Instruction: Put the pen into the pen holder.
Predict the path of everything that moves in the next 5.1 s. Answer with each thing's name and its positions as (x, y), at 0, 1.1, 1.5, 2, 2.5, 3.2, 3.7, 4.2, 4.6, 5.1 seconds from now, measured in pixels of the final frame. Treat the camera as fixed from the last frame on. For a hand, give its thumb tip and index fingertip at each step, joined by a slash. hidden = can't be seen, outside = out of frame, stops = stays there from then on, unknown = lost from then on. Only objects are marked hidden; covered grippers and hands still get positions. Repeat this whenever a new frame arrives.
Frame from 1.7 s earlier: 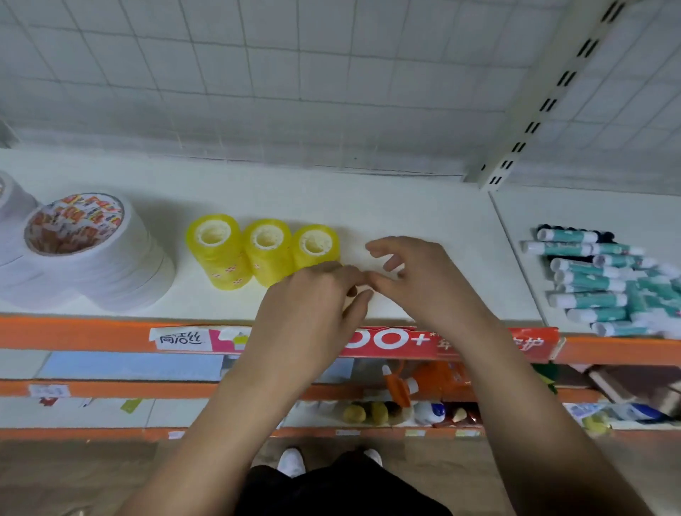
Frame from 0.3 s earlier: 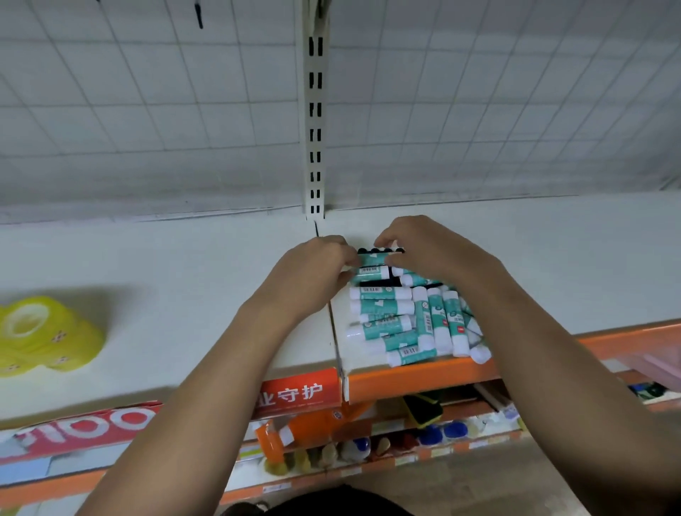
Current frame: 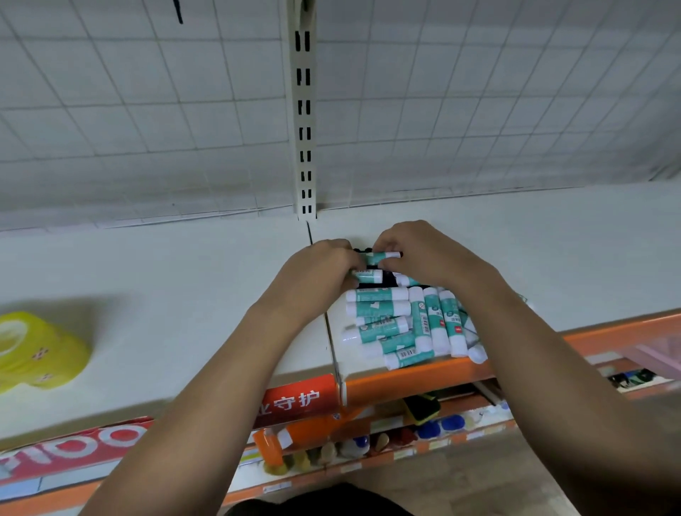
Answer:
black plastic holder tray: (381, 280) (381, 280) (381, 280) (381, 280) (374, 268) (326, 260) (235, 293) (160, 359) (104, 370) (104, 370)
teal and white glue stick: (366, 277) (291, 320) (292, 342) (253, 374) (253, 374) (253, 374) (253, 374) (253, 374) (263, 377) (251, 335)
teal and white glue stick: (379, 257) (324, 293) (326, 308) (326, 315) (319, 313) (319, 313) (319, 313) (319, 313) (329, 308) (332, 308)
left hand: (356, 277)/(365, 271) (282, 320)/(279, 311) (301, 312)/(310, 306) (316, 300)/(318, 298) (377, 272)/(375, 248) (328, 280)/(325, 244) (240, 313)/(244, 271) (194, 371)/(200, 315) (239, 385)/(259, 366) (230, 343)/(245, 327)
right hand: (381, 262)/(374, 253) (323, 295)/(318, 288) (326, 307)/(317, 288) (347, 270)/(339, 264) (387, 253)/(382, 240) (365, 255)/(361, 246) (284, 288)/(277, 279) (239, 334)/(229, 327) (301, 340)/(292, 327) (311, 323)/(296, 305)

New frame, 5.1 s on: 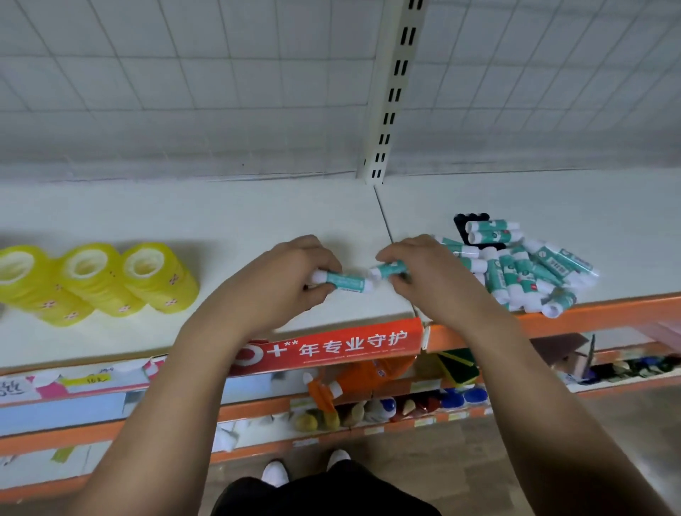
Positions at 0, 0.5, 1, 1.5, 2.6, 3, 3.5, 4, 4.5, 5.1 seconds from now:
teal and white glue stick: (342, 281) (262, 251) (258, 243) (262, 233) (272, 247) (277, 248) (280, 250) stops
teal and white glue stick: (390, 270) (328, 251) (315, 238) (308, 237) (297, 248) stops
teal and white glue stick: (468, 264) (468, 264) (468, 264) (468, 264) (468, 264) (468, 264) (468, 264) (468, 264) (468, 264) (456, 253)
left hand: (332, 283)/(344, 271) (256, 258)/(264, 232) (253, 247)/(258, 211) (256, 235)/(262, 208) (267, 251)/(276, 228) (270, 252)/(273, 238) (256, 251)/(264, 226) (400, 267)/(401, 257) (461, 263)/(458, 248) (450, 256)/(463, 236)
right hand: (394, 274)/(379, 258) (309, 250)/(298, 231) (293, 247)/(289, 232) (293, 243)/(294, 233) (285, 257)/(292, 246) (292, 261)/(294, 248) (322, 263)/(326, 238) (442, 278)/(441, 265) (520, 268)/(514, 259) (509, 261)/(507, 249)

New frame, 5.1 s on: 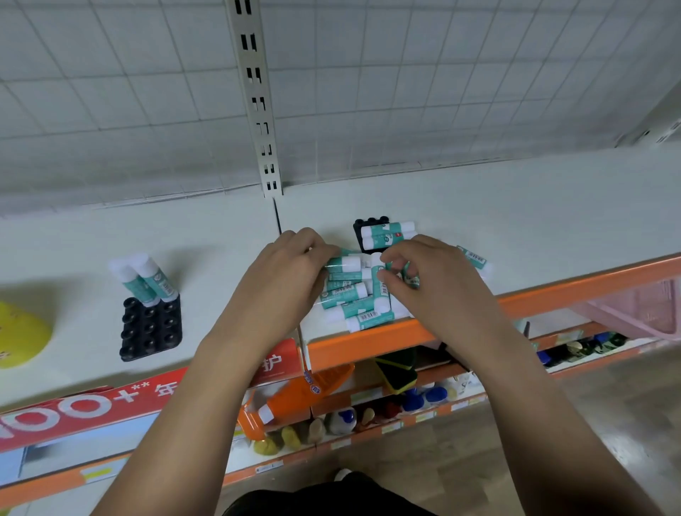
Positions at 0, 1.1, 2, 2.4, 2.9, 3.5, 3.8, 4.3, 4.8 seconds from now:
black plastic holder tray: (150, 327) (150, 327) (150, 327) (150, 327) (150, 327) (150, 327) (159, 330) stops
teal and white glue stick: (155, 278) (155, 278) (155, 278) (155, 278) (155, 278) (155, 278) (152, 270) (152, 255) (151, 258)
teal and white glue stick: (340, 264) (280, 270) (105, 304) (113, 297) (120, 294) (124, 298) (114, 297) (118, 291) (120, 293)
teal and white glue stick: (392, 266) (330, 255) (149, 296) (154, 295) (153, 286) (148, 292) (152, 289) (144, 289) (130, 301)
left hand: (326, 269)/(340, 246) (266, 284)/(281, 258) (96, 327)/(85, 275) (102, 320)/(98, 276) (113, 313)/(103, 275) (113, 307)/(102, 273) (105, 305)/(94, 272) (107, 297)/(95, 267) (108, 300)/(87, 283)
right hand: (382, 269)/(383, 256) (335, 257)/(332, 247) (138, 294)/(142, 272) (146, 292)/(151, 278) (147, 281)/(152, 270) (141, 288)/(147, 275) (145, 281)/(148, 271) (142, 279)/(144, 268) (127, 291)/(133, 278)

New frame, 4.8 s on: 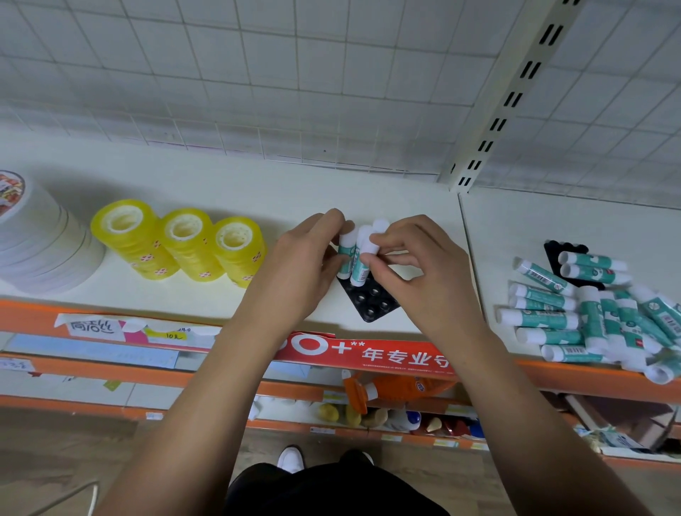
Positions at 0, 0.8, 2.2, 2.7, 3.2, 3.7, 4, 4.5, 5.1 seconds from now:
teal and white glue stick: (380, 228) (380, 228) (380, 249) (383, 243) (386, 238) stops
teal and white glue stick: (347, 252) (347, 262) (351, 243) (352, 240) stops
teal and white glue stick: (363, 264) (358, 269) (346, 267) (348, 263) stops
teal and white glue stick: (538, 319) (538, 319) (538, 319) (538, 319) (538, 319) (556, 318) (560, 306) (557, 289) (504, 273)
teal and white glue stick: (593, 317) (593, 317) (593, 317) (593, 317) (593, 317) (593, 317) (592, 315) (575, 292) (551, 286)
left hand: (338, 256)/(344, 239) (337, 254)/(346, 246) (353, 250)/(353, 234) (398, 230)/(397, 210) (526, 313)/(528, 300) (556, 320)/(557, 305) (556, 307)/(556, 295) (557, 289)/(557, 276) (508, 286)/(520, 261)
right hand: (372, 255)/(377, 244) (364, 262)/(368, 253) (388, 240)/(381, 224) (435, 249)/(436, 229) (596, 317)/(589, 309) (634, 321)/(631, 311) (609, 304)/(615, 289) (570, 290)/(571, 268) (544, 281)/(524, 255)

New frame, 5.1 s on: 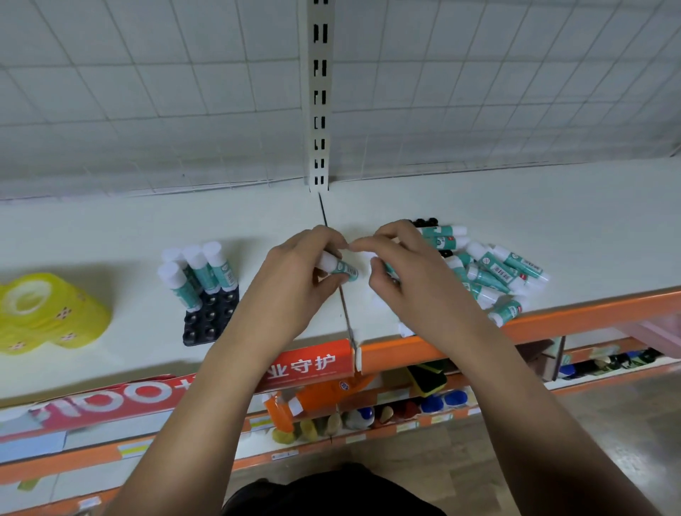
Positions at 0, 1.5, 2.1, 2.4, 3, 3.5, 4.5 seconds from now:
teal and white glue stick: (202, 269) (202, 269) (202, 269) (202, 269) (202, 269) (202, 269) (197, 242)
teal and white glue stick: (220, 266) (220, 266) (220, 266) (220, 266) (220, 266) (220, 266) (214, 239)
teal and white glue stick: (181, 287) (181, 287) (181, 287) (181, 287) (181, 287) (181, 287) (176, 273)
teal and white glue stick: (337, 266) (174, 305) (186, 292) (189, 287) (194, 289) (193, 288) (197, 274)
teal and white glue stick: (384, 267) (221, 293) (213, 285) (212, 285) (215, 286) (213, 282) (216, 272)
left hand: (344, 277)/(344, 252) (181, 297)/(174, 282) (182, 275)/(181, 267) (185, 272)/(186, 262) (190, 269)/(188, 264) (178, 283)/(190, 259) (189, 289)/(180, 244)
right hand: (374, 264)/(352, 244) (214, 289)/(221, 283) (213, 271)/(223, 272) (212, 269)/(223, 270) (211, 271)/(217, 268) (208, 279)/(206, 260) (207, 282)/(211, 230)

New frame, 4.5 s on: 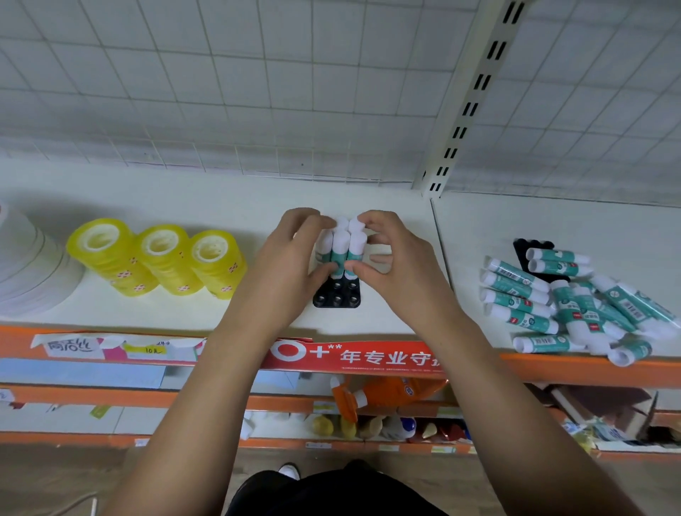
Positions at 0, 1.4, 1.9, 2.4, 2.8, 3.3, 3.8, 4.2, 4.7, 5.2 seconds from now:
teal and white glue stick: hidden hidden (568, 316) (566, 325) (591, 305) (466, 272) (351, 268) (334, 263) (340, 269) (339, 273)
teal and white glue stick: (631, 352) (631, 352) (646, 339) (653, 335) (641, 324) (500, 285) (376, 276) (365, 273) (358, 270) (354, 272)
left hand: (329, 266)/(332, 225) (600, 330)/(590, 325) (582, 316)/(577, 304) (564, 338)/(578, 316) (599, 307)/(593, 290) (473, 277)/(470, 260) (355, 273)/(355, 252) (337, 266)/(337, 246) (341, 266)/(343, 247) (343, 255)/(340, 248)
right hand: (348, 263)/(360, 217) (669, 368)/(655, 342) (646, 348)/(638, 324) (651, 344)/(639, 316) (636, 333)/(626, 305) (498, 295)/(490, 276) (385, 274)/(378, 238) (375, 269)/(372, 260) (365, 266)/(367, 250) (359, 262)/(360, 254)

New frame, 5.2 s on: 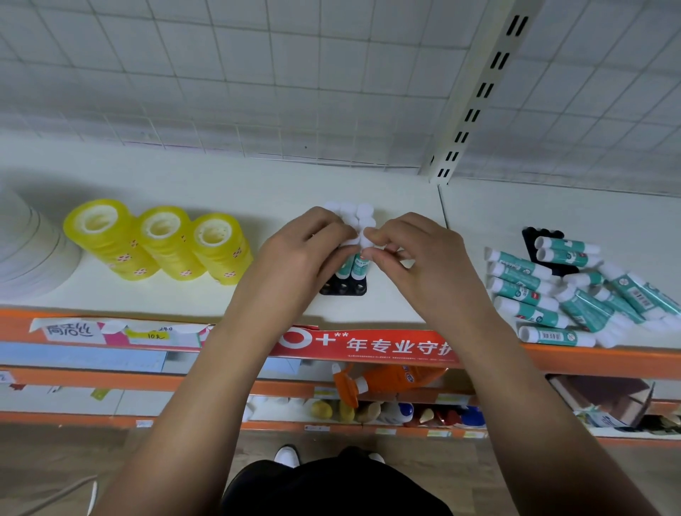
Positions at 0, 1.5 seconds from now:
right hand: (368, 249)/(368, 241) (369, 254)/(377, 218)

